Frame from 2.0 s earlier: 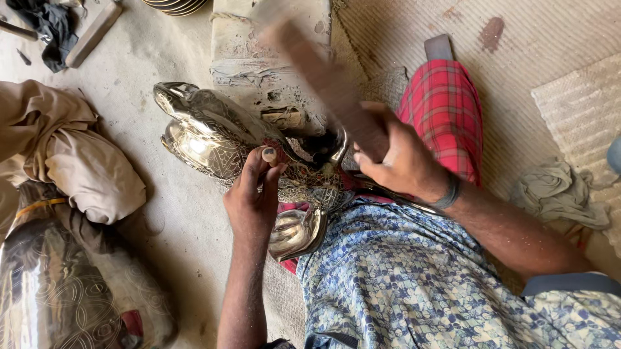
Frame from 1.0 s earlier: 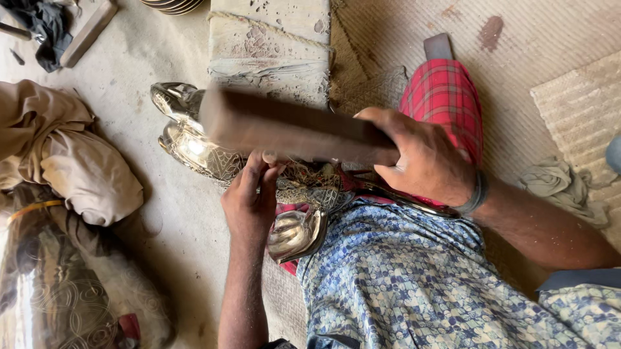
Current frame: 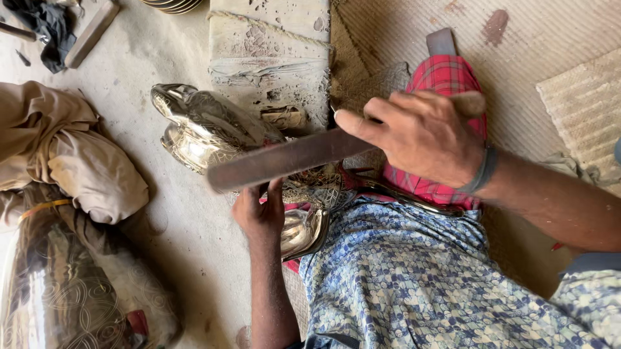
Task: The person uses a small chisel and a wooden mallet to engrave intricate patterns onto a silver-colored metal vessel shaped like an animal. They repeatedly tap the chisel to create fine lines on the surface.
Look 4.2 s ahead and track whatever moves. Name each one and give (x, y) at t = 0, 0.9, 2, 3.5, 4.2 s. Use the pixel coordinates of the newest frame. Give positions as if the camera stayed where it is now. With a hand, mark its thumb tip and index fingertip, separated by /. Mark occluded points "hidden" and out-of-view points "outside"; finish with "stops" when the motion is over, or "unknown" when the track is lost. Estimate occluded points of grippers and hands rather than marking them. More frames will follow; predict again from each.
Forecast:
long wooden mallet: (344, 142) (324, 137) (342, 146) (365, 93) (352, 115)
small chisel: (262, 178) (259, 182) (301, 161) (301, 142) (303, 137)
left hand: (278, 175)/(255, 165) (274, 173)/(254, 164) (300, 172)/(301, 156) (300, 160)/(294, 134) (300, 156)/(298, 128)
right hand: (366, 136)/(342, 115) (379, 163)/(359, 116) (380, 169)/(381, 130) (376, 157)/(381, 120) (385, 157)/(381, 115)

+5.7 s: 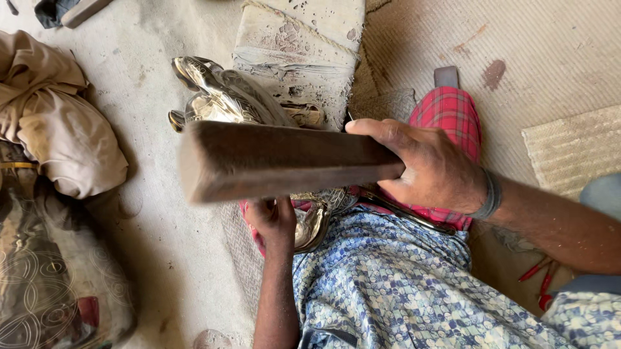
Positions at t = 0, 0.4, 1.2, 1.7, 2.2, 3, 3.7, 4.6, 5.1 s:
long wooden mallet: (320, 160) (328, 171) (328, 170) (309, 160) (339, 156) (337, 136) (286, 169) (270, 165) (257, 162)
left hand: (281, 183)/(270, 177) (286, 185)/(283, 179) (289, 181)/(285, 182) (289, 179)/(282, 172) (297, 178)/(289, 170) (286, 185)/(270, 177) (288, 186)/(289, 186) (290, 184)/(281, 182) (296, 182)/(289, 180)
right hand: (370, 169)/(354, 125) (349, 144)/(314, 133) (364, 156)/(325, 136) (372, 148)/(347, 124) (377, 150)/(350, 130) (391, 153)/(364, 113) (314, 147)/(264, 139) (259, 171)/(228, 157) (242, 183)/(212, 172)

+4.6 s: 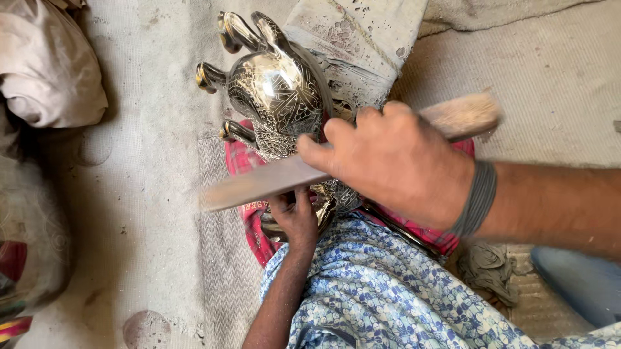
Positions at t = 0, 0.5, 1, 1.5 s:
long wooden mallet: (349, 157) (343, 149) (308, 175) (365, 163)
left hand: (300, 181)/(288, 176) (305, 181)/(296, 177) (307, 188)/(298, 180) (310, 190)/(297, 178)
right hand: (334, 158)/(306, 133) (314, 164)/(285, 142) (313, 174)/(286, 151) (315, 179)/(297, 153)

